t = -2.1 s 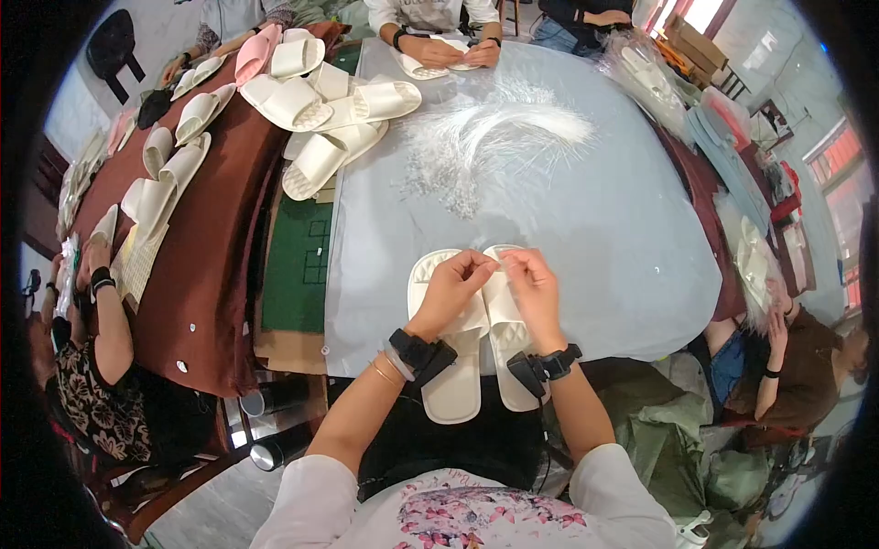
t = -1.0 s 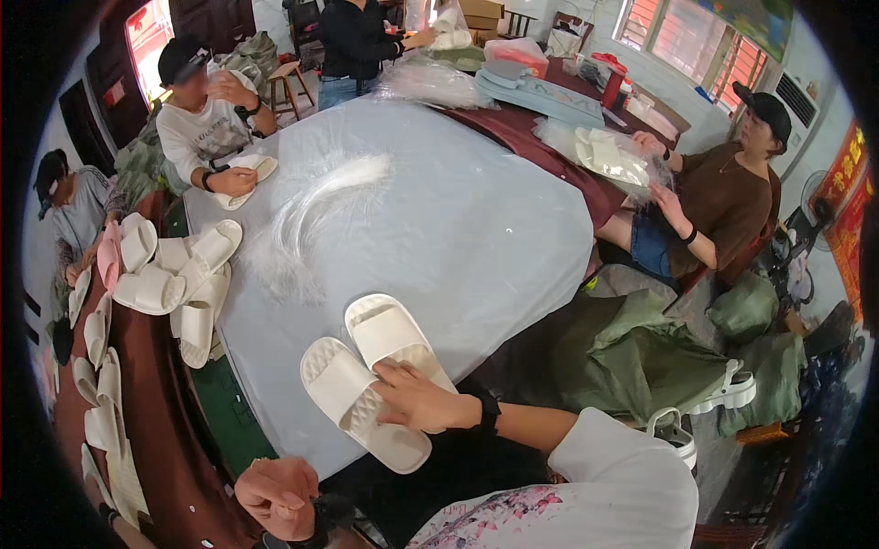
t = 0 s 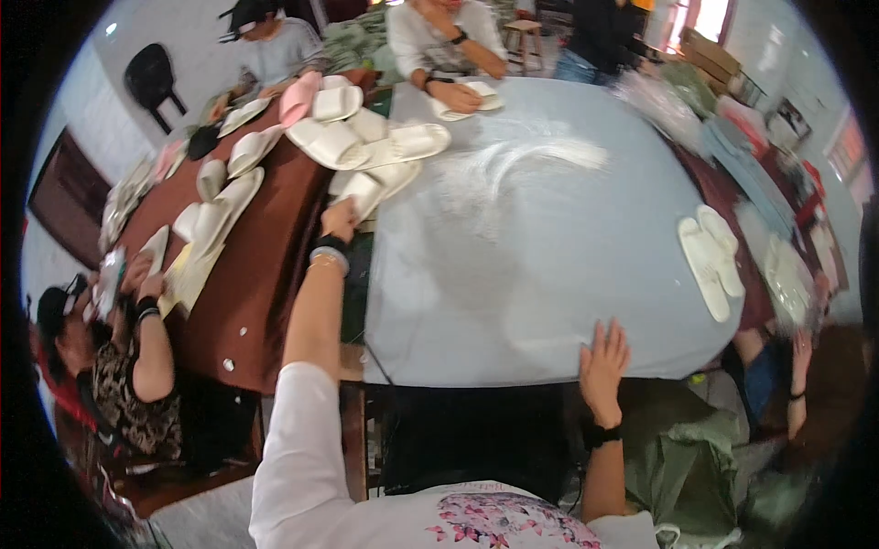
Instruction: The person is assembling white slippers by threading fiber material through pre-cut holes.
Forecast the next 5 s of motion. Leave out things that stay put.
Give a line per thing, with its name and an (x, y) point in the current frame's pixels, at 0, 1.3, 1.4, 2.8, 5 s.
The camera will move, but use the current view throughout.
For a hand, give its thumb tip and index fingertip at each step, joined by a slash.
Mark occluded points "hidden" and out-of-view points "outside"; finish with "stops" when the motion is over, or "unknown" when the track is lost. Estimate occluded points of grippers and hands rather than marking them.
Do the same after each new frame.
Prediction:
white slipper: (357, 198) (649, 391) (630, 392) (448, 326) (448, 326)
white slipper: (391, 180) (511, 337) stops
pair of white slippers: (404, 143) (404, 143) (404, 143) (404, 143) (524, 53)
left hand: (343, 199)/(344, 204) (496, 280)/(494, 262) (493, 276)/(490, 260) (486, 405)/(498, 404) (516, 300)/(509, 293)
right hand: (582, 349)/(598, 325) (681, 410)/(675, 355) (666, 403)/(655, 355) (467, 393)/(449, 389) (521, 76)/(510, 80)

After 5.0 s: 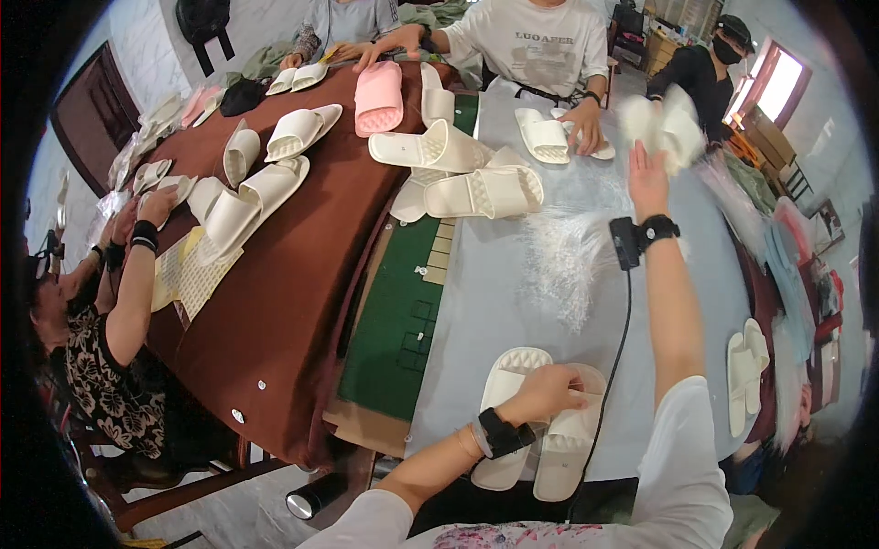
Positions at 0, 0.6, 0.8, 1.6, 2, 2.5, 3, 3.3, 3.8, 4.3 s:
white slipper: (508, 405) (508, 405) (508, 405) (508, 405) (508, 405) (508, 405) (496, 416) (502, 436) (521, 472) (512, 469)
white slipper: (569, 432) (569, 432) (569, 432) (569, 432) (569, 432) (569, 432) (569, 432) (569, 432) (569, 469) (567, 463)
pair of white slippers: (661, 128) (719, 217) stops
pair of white slippers: (483, 192) (545, 119) (676, 143) (655, 175) stops
thin clear plastic tie: (584, 391) (574, 391) (593, 396) (583, 371) (591, 401) (515, 400) (523, 396) (566, 389) (548, 376) (569, 407)
left hand: (586, 403)/(577, 389) (578, 407)/(570, 394) (591, 410)/(583, 396) (570, 368)/(565, 360) (529, 424)/(537, 428) (504, 430)/(506, 426) (498, 440)/(491, 421) (555, 400)/(556, 382) (535, 390)/(536, 377) (555, 417)/(556, 408)
right hand: (647, 149)/(630, 146) (581, 160)/(575, 160) (646, 190)/(656, 180) (621, 377)/(607, 369) (666, 371)/(652, 355) (526, 376)/(519, 373) (545, 382)/(538, 371) (581, 391)/(572, 376) (589, 371)/(573, 358) (585, 412)/(581, 400)

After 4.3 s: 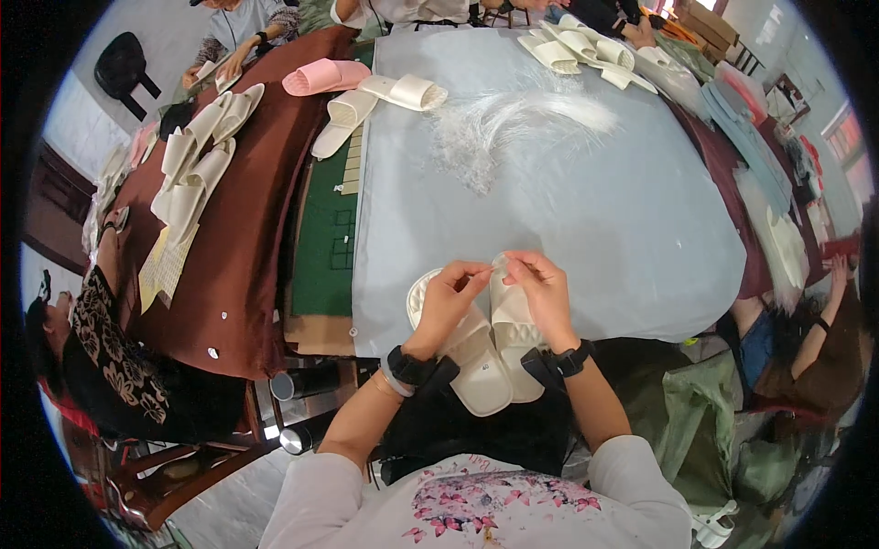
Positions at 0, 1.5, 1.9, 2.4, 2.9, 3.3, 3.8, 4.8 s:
right hand: (513, 265)/(508, 256) (505, 275)/(498, 269) (505, 275)/(498, 270) (503, 278)/(501, 270) (505, 280)/(503, 273) (505, 274)/(503, 269) (499, 279)/(496, 273) (496, 279)/(493, 269)

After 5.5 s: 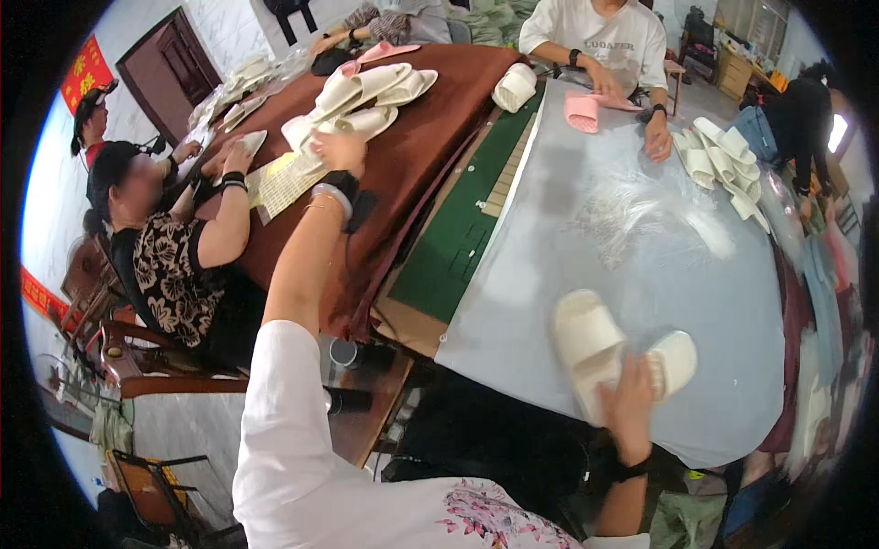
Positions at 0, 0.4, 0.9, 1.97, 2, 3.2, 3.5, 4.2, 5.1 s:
white slipper: (592, 351) (775, 332) stops
white slipper: (661, 371) (780, 375) stops
white slipper: (319, 137) (313, 142) (444, 157) (612, 415) (603, 406) (518, 335) stops
white slipper: (364, 124) (353, 125) (492, 141) (597, 330) stops
nested pair of white slippers: (360, 89) (360, 89) (360, 89) (360, 89) (360, 89) (478, 137) (505, 272) stops
pair of white slippers: hidden hidden (319, 116) (319, 116) (319, 116) (319, 116) (319, 116) (314, 118) (772, 338)
left hand: (349, 128)/(303, 135) (295, 127)/(275, 137) (423, 147)/(420, 138) (568, 259)/(568, 229) (568, 253)/(566, 219) (458, 167)/(444, 133) (499, 254)/(505, 222) (317, 140)/(313, 128) (735, 351)/(742, 343)
right hand: (607, 386)/(632, 358) (713, 379)/(724, 367) (673, 397)/(685, 385) (672, 392)/(662, 385) (660, 379)/(649, 376) (562, 378)/(596, 342) (561, 383)/(594, 342) (568, 397)/(601, 359) (597, 394)/(618, 369)

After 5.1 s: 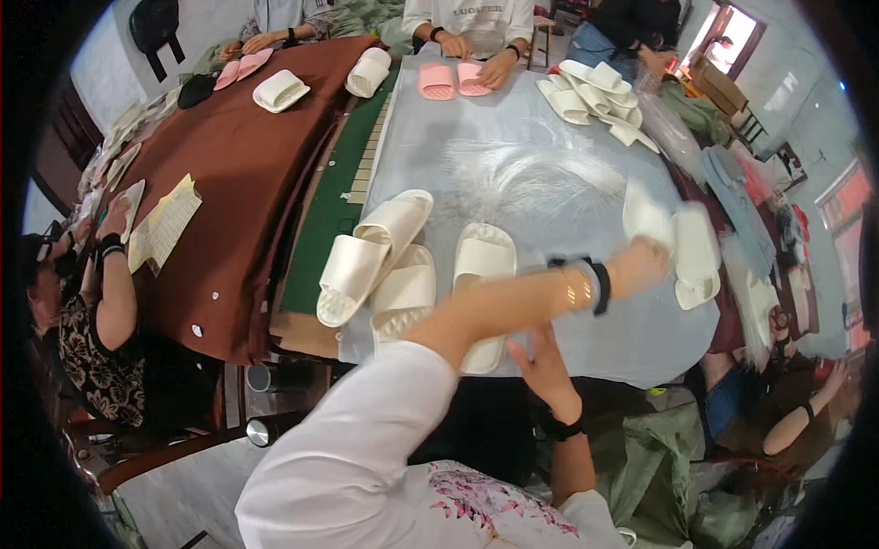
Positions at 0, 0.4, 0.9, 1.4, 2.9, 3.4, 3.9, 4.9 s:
white slipper: (404, 302) (404, 302) (400, 324) (430, 318) stops
white slipper: (483, 281) (483, 281) (483, 281) (480, 298) (500, 327) stops
nested pair of white slippers: (374, 255) (374, 255) (374, 255) (372, 250) (340, 249) stops
pair of white slippers: (673, 240) (669, 311) (678, 286) (686, 287) stops
thin clear plastic tie: hidden hidden hidden hidden hidden hidden (539, 194) (516, 402)
left hand: (637, 264)/(642, 254) (591, 373)/(611, 326) (402, 365)/(338, 323) (393, 299)/(391, 258) (547, 297)/(549, 260) (560, 238)/(560, 216) (534, 201)/(536, 188) (459, 417)/(461, 411)
right hand: (502, 347)/(515, 317) (556, 337)/(585, 307) (655, 308)/(672, 279) (507, 290)/(500, 252) (644, 253)/(639, 252) (656, 342)/(652, 345) (743, 485)/(752, 476) (662, 349)/(657, 329)

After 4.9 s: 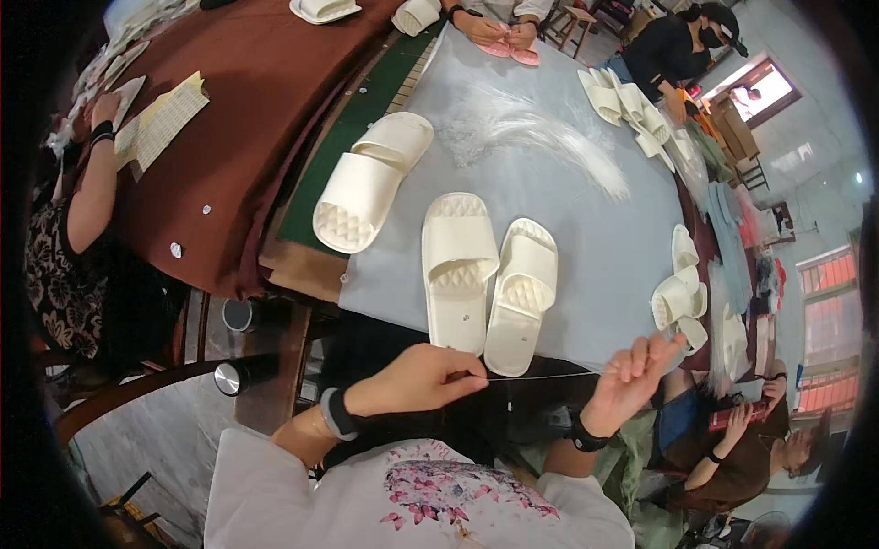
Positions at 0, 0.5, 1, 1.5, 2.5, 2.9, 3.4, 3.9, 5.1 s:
white slipper: (459, 274) (459, 274) (459, 274) (459, 274) (459, 274) (459, 274) (463, 302) (455, 296) (455, 296)
white slipper: (522, 295) (522, 295) (522, 295) (522, 295) (522, 295) (522, 295) (515, 307) stops
thin clear plastic tie: (540, 376) (543, 372) (461, 240) (486, 227) (521, 282) (511, 275) (529, 228) (525, 230) (520, 233)
left hand: (481, 385)/(480, 378) (483, 345)/(475, 341) (466, 279)/(460, 274) (469, 267)/(466, 253) (527, 267)/(515, 258) (525, 241)/(518, 237) (522, 191)/(520, 197) (523, 234)/(515, 234) (519, 237)/(519, 228)
right hand: (674, 351)/(674, 332) (615, 346)/(605, 337) (463, 202)/(461, 210) (526, 193)/(515, 189) (518, 287)/(518, 281) (519, 319)/(510, 311) (566, 228)/(558, 223) (540, 235)/(532, 227) (530, 237)/(525, 228)

